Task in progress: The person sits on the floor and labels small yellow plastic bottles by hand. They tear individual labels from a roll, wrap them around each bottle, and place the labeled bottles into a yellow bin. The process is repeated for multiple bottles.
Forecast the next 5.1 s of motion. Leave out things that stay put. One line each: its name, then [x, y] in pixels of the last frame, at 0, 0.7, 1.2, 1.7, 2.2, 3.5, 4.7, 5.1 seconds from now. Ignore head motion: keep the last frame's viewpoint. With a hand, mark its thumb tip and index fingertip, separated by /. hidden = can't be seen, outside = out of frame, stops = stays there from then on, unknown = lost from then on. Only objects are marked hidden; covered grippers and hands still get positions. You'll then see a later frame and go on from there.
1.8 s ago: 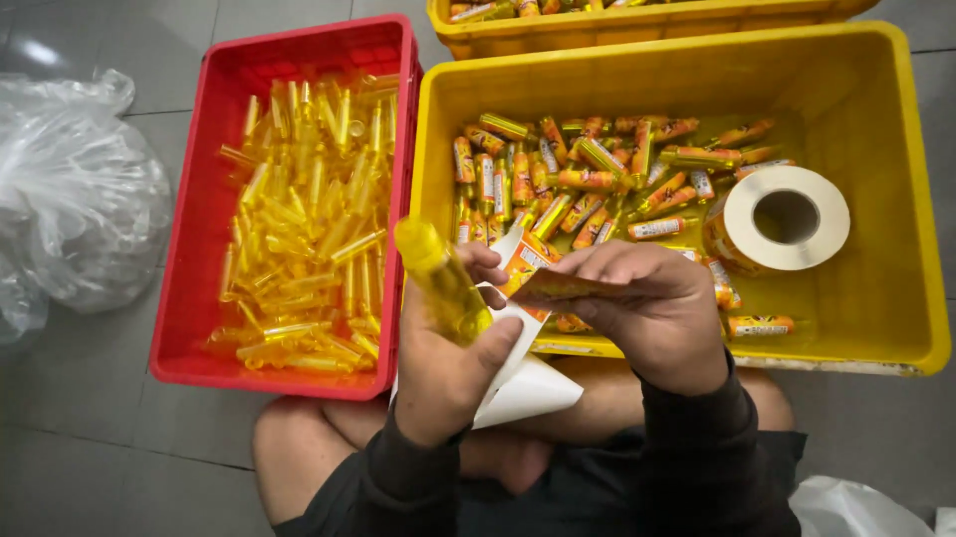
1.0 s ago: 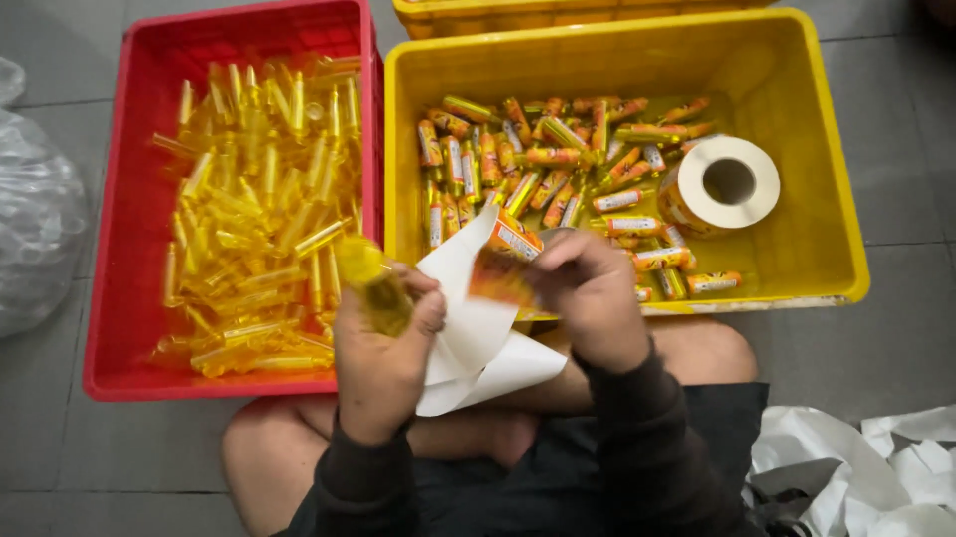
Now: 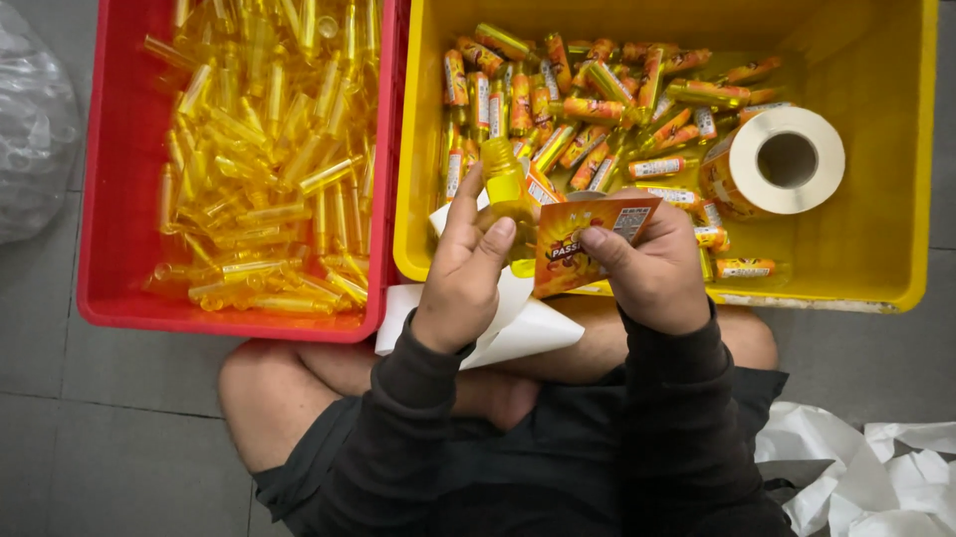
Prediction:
small yellow plastic bottle: [508, 201] [515, 204] [519, 205] [522, 209] [522, 209] [531, 216] [509, 217] [518, 225]
orange printed label: [590, 243] [580, 244] [573, 240] [565, 242] [564, 241] [570, 232] [550, 237] [554, 236]
left hand: [498, 229]/[479, 166] [508, 247]/[498, 173] [507, 243]/[502, 173] [522, 251]/[505, 170] [525, 252]/[503, 170] [557, 287]/[531, 173] [485, 216]/[506, 177] [543, 274]/[530, 185]
right hand: [593, 237]/[589, 224] [573, 251]/[575, 229] [562, 250]/[567, 228] [554, 249]/[561, 235] [554, 246]/[561, 233] [564, 235]/[569, 218] [566, 230]/[571, 225] [570, 223]/[572, 221]

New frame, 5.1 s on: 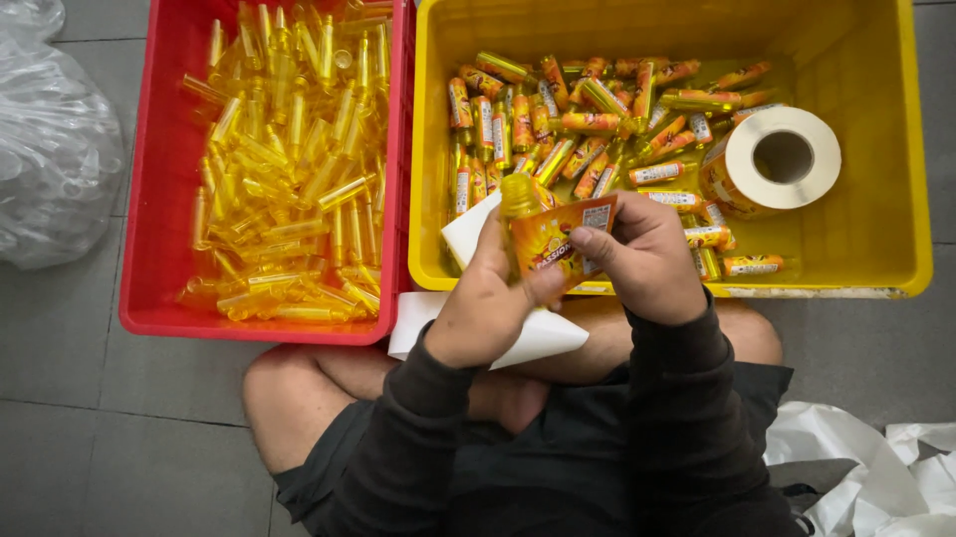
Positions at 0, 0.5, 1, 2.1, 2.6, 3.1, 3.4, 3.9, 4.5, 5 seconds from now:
orange printed label: [562, 243] [562, 240] [558, 240] [546, 251] [553, 244] [553, 252] [541, 255] [556, 250] [558, 244] [544, 242]
left hand: [551, 276]/[537, 196] [552, 275]/[536, 198] [556, 291]/[522, 193] [519, 232]/[523, 195] [547, 273]/[527, 193] [551, 296]/[521, 201] [526, 261]/[506, 194] [553, 254]/[544, 193] [546, 248]/[542, 190] [547, 261]/[530, 187]
right hand: [576, 231]/[579, 229] [579, 231]/[581, 228] [588, 221]/[579, 229] [566, 242]/[561, 244] [579, 233]/[577, 243] [574, 239]/[580, 253] [568, 242]/[575, 255] [575, 233]/[573, 244] [569, 230]/[566, 238] [554, 234]/[556, 238]

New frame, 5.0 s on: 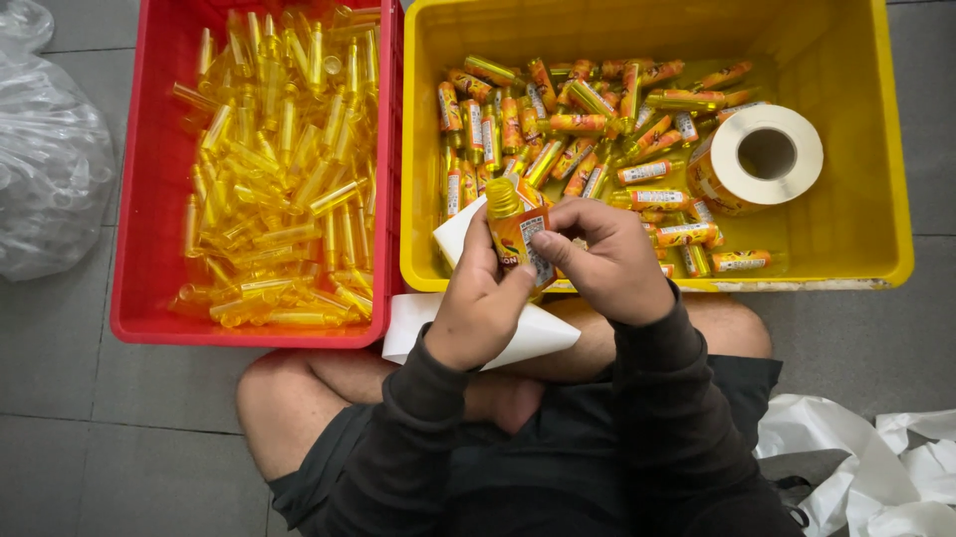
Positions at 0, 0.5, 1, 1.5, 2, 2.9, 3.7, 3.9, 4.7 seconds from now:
small yellow plastic bottle: [514, 233] [521, 239] [526, 237] [541, 256] [508, 281] hidden [645, 221] stops
orange printed label: [523, 246] [525, 250] [527, 248] [539, 268] [509, 288] hidden [647, 223] stops
orange printed label: hidden hidden hidden hidden hidden [516, 251] [491, 334] [478, 356] [467, 344]
white label backing strip with cardboard core: [526, 328] [526, 328] [526, 328] [526, 328] [526, 328] [457, 301] [485, 304] [474, 317] [483, 301]
left hand: [529, 267]/[511, 195] [539, 288]/[522, 203] [540, 275]/[547, 220] [561, 269]/[563, 280] [537, 333]/[528, 270] [483, 321]/[464, 277] [456, 409]/[438, 346] [457, 390]/[462, 351] [471, 383]/[475, 367]
right hand: [534, 240]/[537, 244] [536, 247]/[544, 247] [533, 249]/[548, 227] [558, 254]/[538, 226] [518, 264]/[506, 242] [614, 211]/[673, 183] [515, 329]/[523, 292] [498, 349]/[502, 318] [477, 370]/[472, 353]

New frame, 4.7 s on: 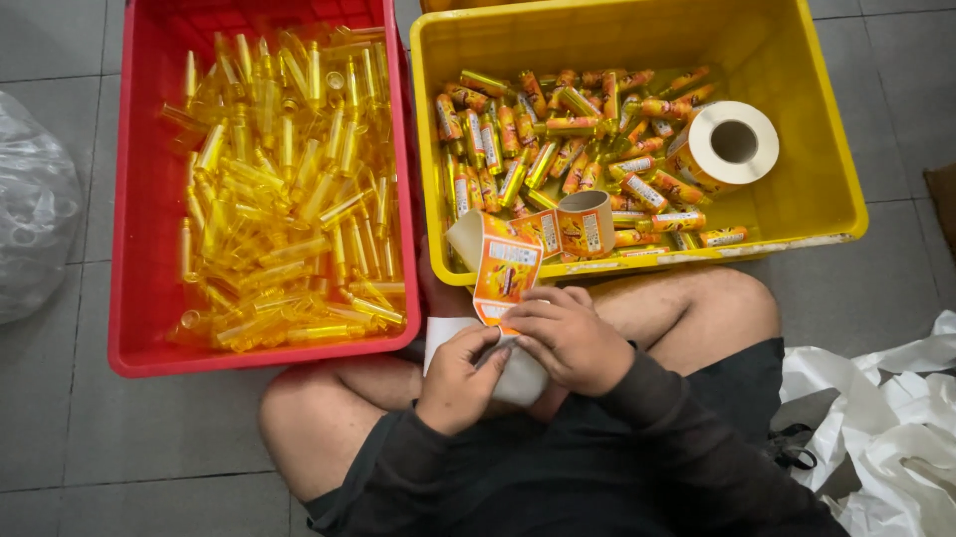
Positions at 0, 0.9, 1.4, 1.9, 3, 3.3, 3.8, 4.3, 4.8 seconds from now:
small yellow plastic bottle: hidden hidden hidden hidden [443, 204] [443, 201] [436, 210] [436, 225] [442, 231]
orange printed label: [500, 318] [509, 318] [462, 309] [519, 242] [505, 187] [522, 191] [505, 214] [498, 228] [487, 236]
white label backing strip with cardboard core: [508, 276] [489, 261] [465, 275] [476, 274] stops
left hand: [508, 355]/[509, 339] [519, 389]/[478, 295] [445, 340]/[410, 279] [368, 251]/[339, 229] [437, 215]/[428, 188] [453, 227]/[428, 193] [431, 222]/[422, 192] [453, 245]/[433, 208] [445, 251]/[430, 218]
right hand: [518, 338]/[507, 326] [530, 336]/[532, 298] [503, 307]/[504, 309] [541, 246]/[543, 249] [513, 207]/[515, 180] [521, 212]/[516, 197] [515, 229]/[506, 210] [504, 236]/[500, 223] [488, 242]/[484, 235]

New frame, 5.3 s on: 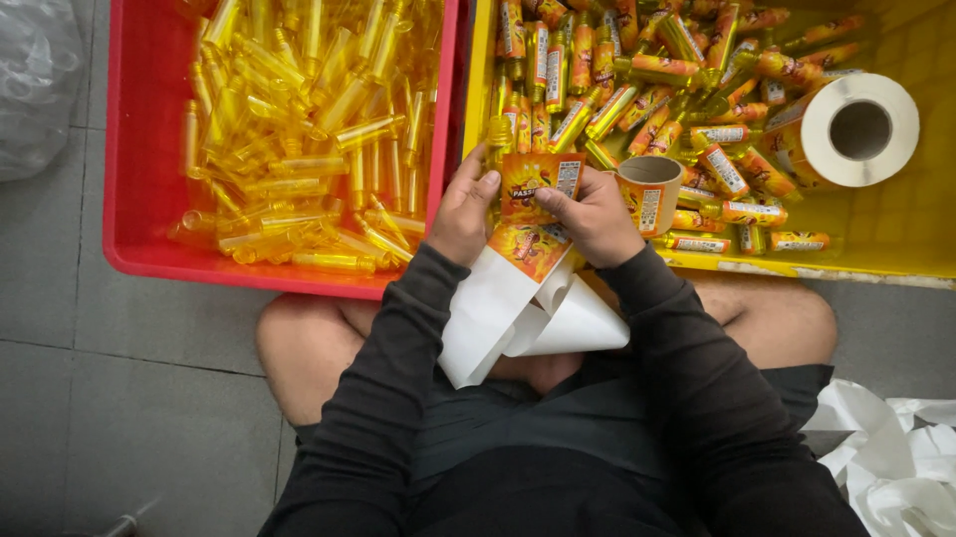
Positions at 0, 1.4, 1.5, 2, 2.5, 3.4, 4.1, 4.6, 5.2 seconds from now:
small yellow plastic bottle: [500, 164] [498, 173] [498, 174] [498, 175] [497, 176] [529, 222] [563, 201] [551, 187] [569, 208]
orange printed label: [541, 186] [536, 191] [536, 191] [532, 190] [530, 190] [568, 234] [614, 215] [605, 209] [608, 205]
left hand: [480, 179]/[483, 142] [516, 198]/[510, 148] [518, 200]/[510, 149] [520, 199]/[514, 153] [522, 202]/[512, 154] [544, 247]/[545, 197] [590, 265]/[578, 195] [578, 239]/[565, 179] [593, 234]/[577, 194]
right hand: [539, 197]/[538, 191] [534, 205]/[531, 203] [532, 204]/[530, 203] [528, 204]/[527, 204] [526, 204]/[526, 206] [593, 220]/[593, 250] [655, 194]/[644, 223] [672, 216]/[649, 223] [643, 186]/[640, 221]

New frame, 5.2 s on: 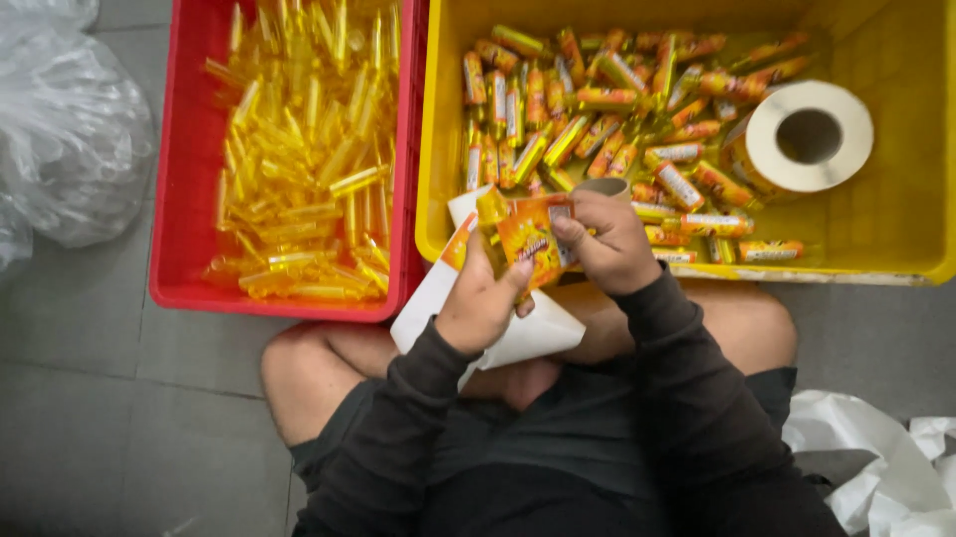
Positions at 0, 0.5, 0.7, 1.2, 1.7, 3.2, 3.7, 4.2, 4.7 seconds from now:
small yellow plastic bottle: [505, 243] [496, 236] [498, 237] [507, 241] [512, 253] [504, 240] [484, 251] [495, 243] [617, 142]
orange printed label: [535, 239] [527, 243] [527, 238] [528, 246] [538, 251] [510, 249] [496, 259] [506, 245] [617, 144]
white label backing strip with cardboard core: [500, 310] [500, 310] [500, 310] [500, 310] [500, 310] [500, 310] [500, 310] [500, 310] [497, 277]
left hand: [526, 264]/[514, 232] [506, 240]/[508, 225] [525, 276]/[501, 219] [521, 267]/[516, 230] [539, 293]/[525, 236] [495, 262]/[490, 222] [477, 239]/[475, 231] [494, 243]/[478, 217] [487, 267]/[463, 213]
right hand: [555, 219]/[565, 250] [549, 226]/[556, 252] [546, 226]/[554, 255] [545, 224]/[551, 252] [566, 200]/[558, 219] [520, 250]/[511, 232] [504, 279]/[510, 243] [537, 240]/[531, 216] [541, 210]/[563, 180]

